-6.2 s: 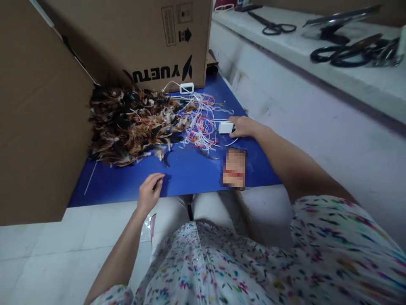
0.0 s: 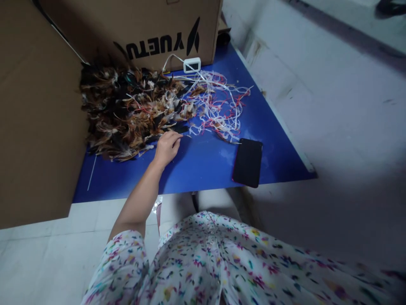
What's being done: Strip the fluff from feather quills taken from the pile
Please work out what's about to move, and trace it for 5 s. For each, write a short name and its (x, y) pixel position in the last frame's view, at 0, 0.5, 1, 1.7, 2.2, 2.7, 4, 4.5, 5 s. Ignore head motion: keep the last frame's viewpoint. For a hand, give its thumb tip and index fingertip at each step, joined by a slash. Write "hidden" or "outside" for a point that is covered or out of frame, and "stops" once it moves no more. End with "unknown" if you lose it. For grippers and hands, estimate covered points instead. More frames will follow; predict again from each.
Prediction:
black smartphone with red edge: (248, 163) (248, 163) (248, 163) (248, 163) (248, 161) (257, 153) (274, 134) stops
small bunch of dark and brown feathers: hidden hidden (171, 131) (176, 133) (165, 126) (165, 126) (160, 123) (174, 122) (188, 129)
left hand: (179, 139)/(183, 137) (171, 134)/(175, 133) (168, 133)/(173, 133) (181, 138)/(180, 145) (174, 132)/(177, 136) (173, 131)/(176, 138) (167, 130)/(172, 136) (176, 134)/(179, 128) (191, 133)/(188, 139)

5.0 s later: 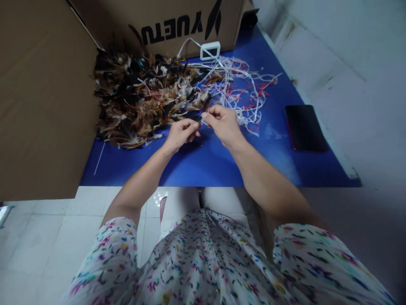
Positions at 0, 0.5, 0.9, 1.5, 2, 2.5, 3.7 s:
small bunch of dark and brown feathers: (199, 117) (180, 98) (181, 104) (190, 109) (196, 114) (197, 123) (197, 119)
left hand: (203, 121)/(199, 128) (186, 105)/(183, 109) (188, 110)/(184, 115) (196, 115)/(191, 122) (200, 122)/(194, 126) (198, 130)/(193, 133) (199, 131)/(195, 136)
right hand: (202, 114)/(205, 118) (196, 143)/(196, 144) (192, 137)/(200, 134) (202, 114)/(208, 110) (198, 122)/(206, 120) (196, 129)/(203, 128) (202, 126)/(205, 119)

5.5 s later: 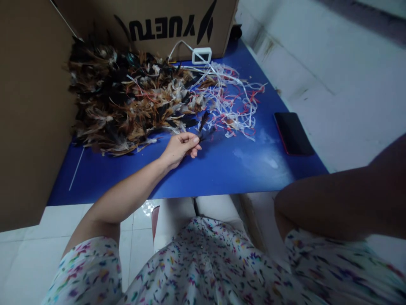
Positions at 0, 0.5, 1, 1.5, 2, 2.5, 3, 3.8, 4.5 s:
small bunch of dark and brown feathers: (202, 125) (205, 124) (202, 123) (203, 127) (205, 129) (192, 114) (174, 107) (176, 110) (189, 110)
left hand: (209, 139)/(199, 143) (209, 138)/(199, 143) (206, 137)/(196, 141) (205, 139)/(198, 143) (208, 143)/(201, 147) (199, 131)/(190, 137) (182, 114)/(178, 124) (186, 118)/(181, 130) (194, 124)/(189, 136)

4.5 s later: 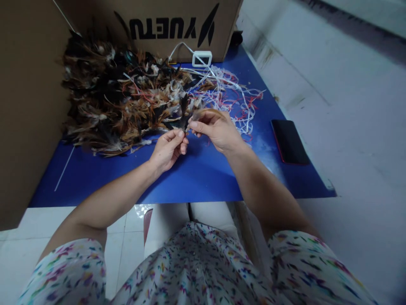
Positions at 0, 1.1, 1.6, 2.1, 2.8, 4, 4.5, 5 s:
small bunch of dark and brown feathers: (184, 114) (184, 117) (153, 97) (154, 100) (171, 106) (173, 108) (184, 118) (186, 119)
left hand: (188, 128)/(183, 139) (190, 129)/(185, 140) (159, 106)/(159, 118) (162, 108)/(161, 120) (177, 117)/(170, 127) (179, 117)/(175, 127) (190, 130)/(185, 139) (193, 133)/(186, 141)
right hand: (186, 124)/(192, 122) (182, 130)/(188, 128) (179, 138)/(177, 138) (186, 133)/(184, 133) (191, 120)/(193, 122) (192, 111)/(200, 115) (186, 119)/(194, 121) (188, 126)/(190, 125)

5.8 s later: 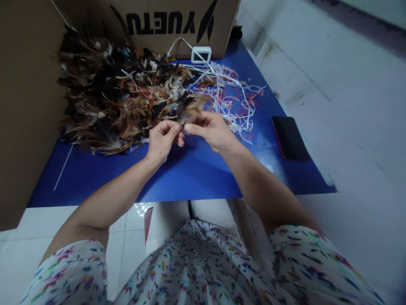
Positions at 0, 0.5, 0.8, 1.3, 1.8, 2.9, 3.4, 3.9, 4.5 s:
small bunch of dark and brown feathers: (187, 113) (190, 112) (189, 109) (183, 108) (165, 98) (178, 108) (183, 110) (186, 110) (188, 110)
left hand: (184, 124)/(179, 131) (185, 124)/(182, 131) (186, 124)/(183, 131) (185, 118)/(178, 129) (172, 108)/(169, 120) (183, 117)/(179, 128) (184, 123)/(180, 130) stops
right hand: (183, 127)/(187, 127) (179, 122)/(187, 131) (179, 119)/(189, 129) (181, 120)/(185, 121) (190, 132)/(188, 132) (185, 121)/(188, 121) (183, 120)/(192, 121) (178, 117)/(192, 122) (178, 118)/(190, 127)

